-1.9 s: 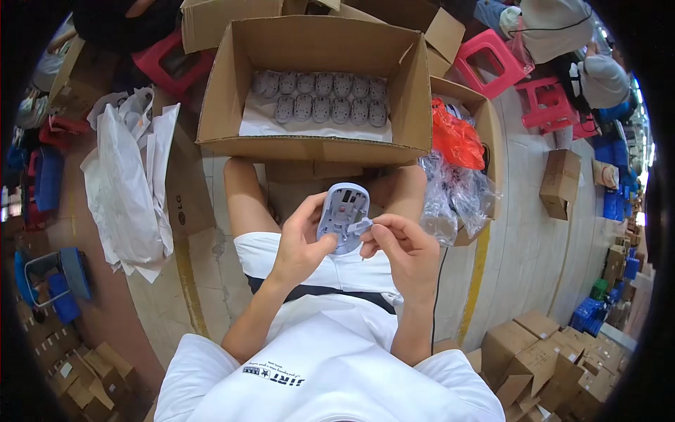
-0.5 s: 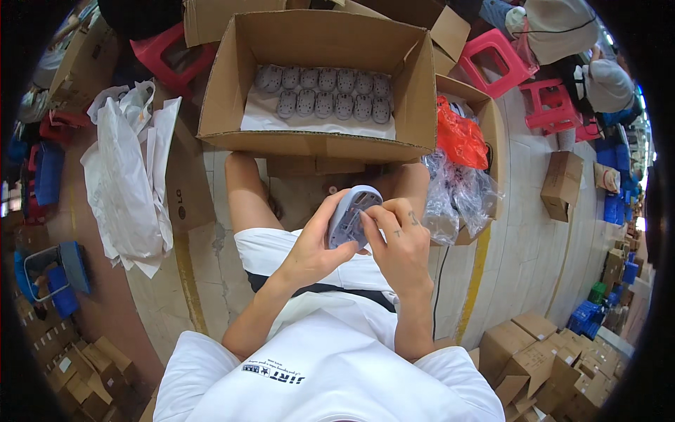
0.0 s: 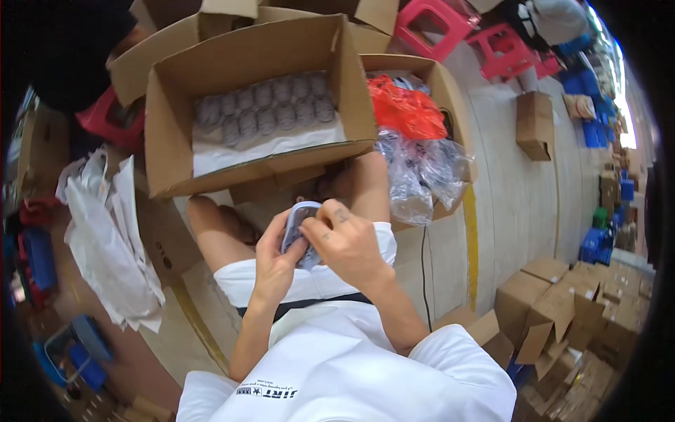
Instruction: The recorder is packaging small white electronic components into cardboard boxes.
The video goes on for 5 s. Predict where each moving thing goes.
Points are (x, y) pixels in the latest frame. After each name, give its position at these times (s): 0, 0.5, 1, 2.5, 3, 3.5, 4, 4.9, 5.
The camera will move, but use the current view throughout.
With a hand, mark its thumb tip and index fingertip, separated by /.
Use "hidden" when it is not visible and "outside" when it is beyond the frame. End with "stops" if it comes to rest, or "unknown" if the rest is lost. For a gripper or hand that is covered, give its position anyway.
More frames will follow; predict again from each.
pale lavender mouse shell: (301, 233) (309, 221) (327, 212) (306, 229) (306, 227) (304, 229) (289, 228) (283, 239) (284, 239)
small lavender plastic insert: hidden hidden hidden hidden hidden (423, 179) (309, 225) (295, 239) (295, 239)
left hand: (308, 244)/(305, 213) (314, 226)/(311, 203) (333, 218)/(330, 195) (310, 236)/(306, 208) (311, 235)/(307, 208) (313, 235)/(307, 207) (297, 238)/(283, 208) (287, 242)/(280, 221) (287, 243)/(282, 221)
right hand: (311, 228)/(311, 224) (419, 159)/(420, 159) (402, 175)/(405, 175) (418, 163)/(415, 166) (408, 164)/(410, 162) (428, 168)/(426, 167) (322, 234)/(320, 226) (305, 243)/(305, 237) (305, 241)/(304, 239)

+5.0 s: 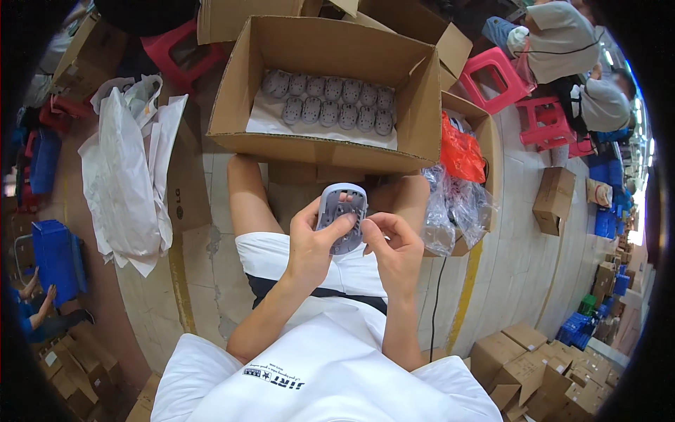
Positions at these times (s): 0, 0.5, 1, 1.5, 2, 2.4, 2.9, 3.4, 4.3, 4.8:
pale lavender mouse shell: (342, 217) (349, 220) (349, 215) (356, 214) (322, 92) (269, 109) (269, 110) (277, 105) stops
pale lavender mouse shell: hidden hidden hidden hidden hidden hidden hidden hidden (481, 121) (384, 194)
left hand: (348, 221)/(349, 199) (357, 223)/(360, 203) (357, 216)/(361, 198) (356, 221)/(366, 197) (322, 78)/(324, 90) (279, 109)/(268, 104) (276, 114)/(270, 113) (261, 109)/(253, 107) (332, 96)/(333, 90) (377, 194)/(396, 169)
right hand: (367, 224)/(364, 222) (373, 224)/(360, 230) (370, 233)/(360, 227) (376, 222)/(364, 221) (394, 167)/(374, 170) (411, 180)/(399, 183) (399, 183)/(390, 185) (468, 173)/(465, 172) (483, 128)/(482, 132) (418, 183)/(409, 179)

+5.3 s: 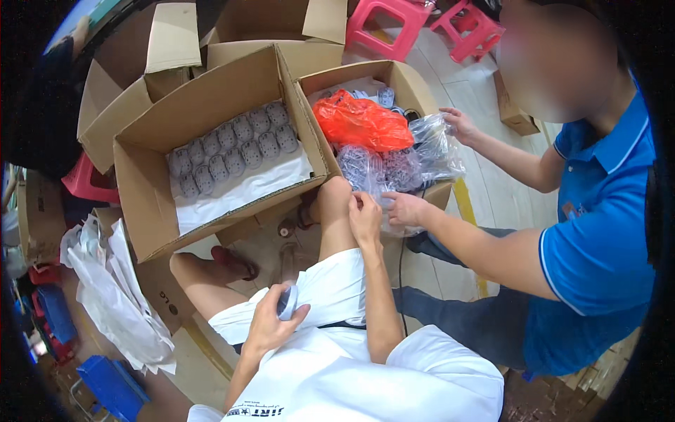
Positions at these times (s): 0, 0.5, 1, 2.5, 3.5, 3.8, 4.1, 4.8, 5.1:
pale lavender mouse shell: (287, 302) (292, 295) (285, 291) (281, 290) (270, 283) (268, 281) (275, 283) (275, 288) (277, 296)
red plastic bag: (361, 123) (361, 123) (361, 123) (361, 123) (345, 108) (339, 96) (347, 86) (355, 88) (354, 104)
left hand: (307, 309)/(292, 290) (313, 301)/(296, 284) (308, 297)/(290, 282) (305, 297)/(287, 283) (294, 287)/(279, 276) (291, 286)/(277, 276) (296, 289)/(283, 277) (296, 292)/(283, 279) (296, 301)/(284, 287)
right hand: (356, 199)/(355, 196) (372, 186)/(374, 181) (378, 185)/(378, 181) (372, 190)/(373, 187) (349, 98)/(351, 99) (358, 78)/(358, 80) (378, 43)/(377, 43) (392, 33)/(391, 31) (390, 103)/(392, 103)

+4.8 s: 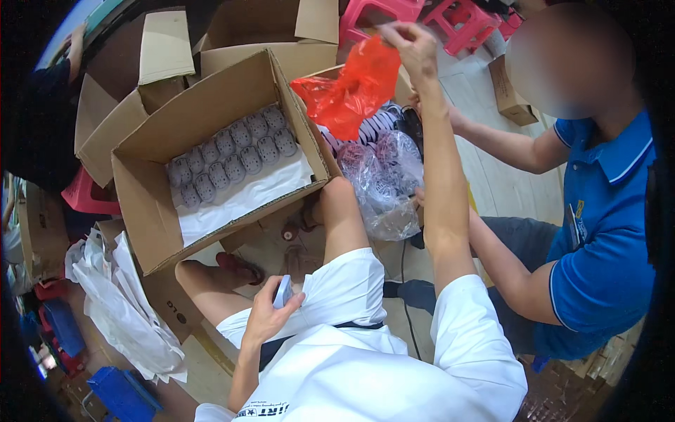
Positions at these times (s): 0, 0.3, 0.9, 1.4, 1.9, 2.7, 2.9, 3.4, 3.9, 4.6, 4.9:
pale lavender mouse shell: (283, 293) (285, 301) (275, 297) (272, 305) (270, 307) (269, 307) (269, 306) (272, 304) (277, 301) (278, 318) (293, 322)
red plastic bag: (352, 90) (353, 105) (377, 105) stops
left hand: (304, 296)/(290, 284) (304, 305)/(291, 292) (283, 294)/(287, 295) (279, 297)/(282, 297) (278, 297)/(279, 296) (276, 297)/(276, 296) (277, 296)/(277, 295) (280, 294)/(280, 295) (265, 285)/(285, 290) (276, 326)/(280, 306) (297, 322)/(300, 308)
right hand: (386, 32)/(385, 30) (388, 102)/(390, 102) (353, 187)/(354, 187) (343, 199)/(345, 198) (337, 199)/(340, 199) (343, 211)/(344, 211) (334, 231)/(337, 231) (345, 226)/(345, 228) (285, 251)/(288, 256) (234, 314)/(241, 318) (259, 306)/(261, 306)

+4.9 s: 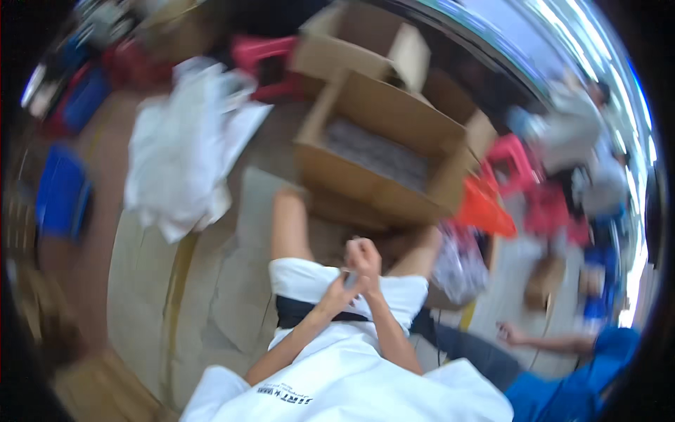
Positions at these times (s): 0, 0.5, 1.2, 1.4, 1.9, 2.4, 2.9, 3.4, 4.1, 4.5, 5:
pale lavender mouse shell: (350, 282) (368, 283) (371, 291) (374, 289) (379, 286) (385, 282) (399, 270) (407, 267) (373, 260) (365, 259) (363, 252)
left hand: (365, 281)/(359, 279) (380, 290)/(377, 286) (376, 302)/(378, 297) (378, 288)/(380, 279) (386, 283)/(390, 277) (382, 299)/(386, 290) (368, 205)/(366, 173) (367, 150)/(355, 148) (389, 254)/(381, 264) (379, 253)/(375, 259) (380, 244)/(381, 247)
right hand: (353, 246)/(351, 248) (383, 251)/(378, 257) (388, 249)/(388, 252) (409, 236)/(405, 241) (432, 233)/(426, 237) (430, 246)/(426, 248) (419, 239)/(415, 242) (427, 232)/(424, 239) (390, 225)/(389, 231) (382, 217)/(380, 221) (385, 207)/(382, 213)

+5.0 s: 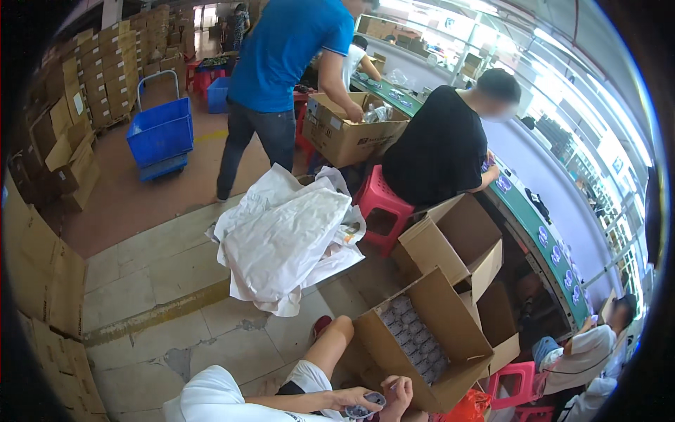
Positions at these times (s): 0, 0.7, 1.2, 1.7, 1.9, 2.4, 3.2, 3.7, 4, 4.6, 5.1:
pale lavender mouse shell: (364, 405) (362, 404) (373, 402) (385, 401) (390, 401) (390, 401) (390, 400) (392, 398) stops
small lavender plastic insert: hidden (407, 412) (402, 413) (404, 404) (405, 407) (393, 405) hidden hidden hidden hidden hidden
left hand: (380, 407)/(379, 408) (375, 408)/(375, 401) (386, 405)/(385, 396) (390, 406)/(393, 394) (388, 409)/(399, 393) (391, 410)/(396, 394) (393, 403)/(398, 392) (396, 399)/(401, 393) (396, 401)/(401, 397) (398, 400)/(403, 395) (398, 397)/(405, 390)
right hand: (399, 385)/(394, 387) (420, 402)/(418, 402) (405, 415)/(407, 411) (407, 409)/(406, 405) (409, 412)/(407, 410) (395, 413)/(396, 414) (396, 407)/(399, 406) (395, 405)/(397, 401) (393, 406)/(393, 401) (395, 406)/(389, 404) (395, 405)/(386, 404)

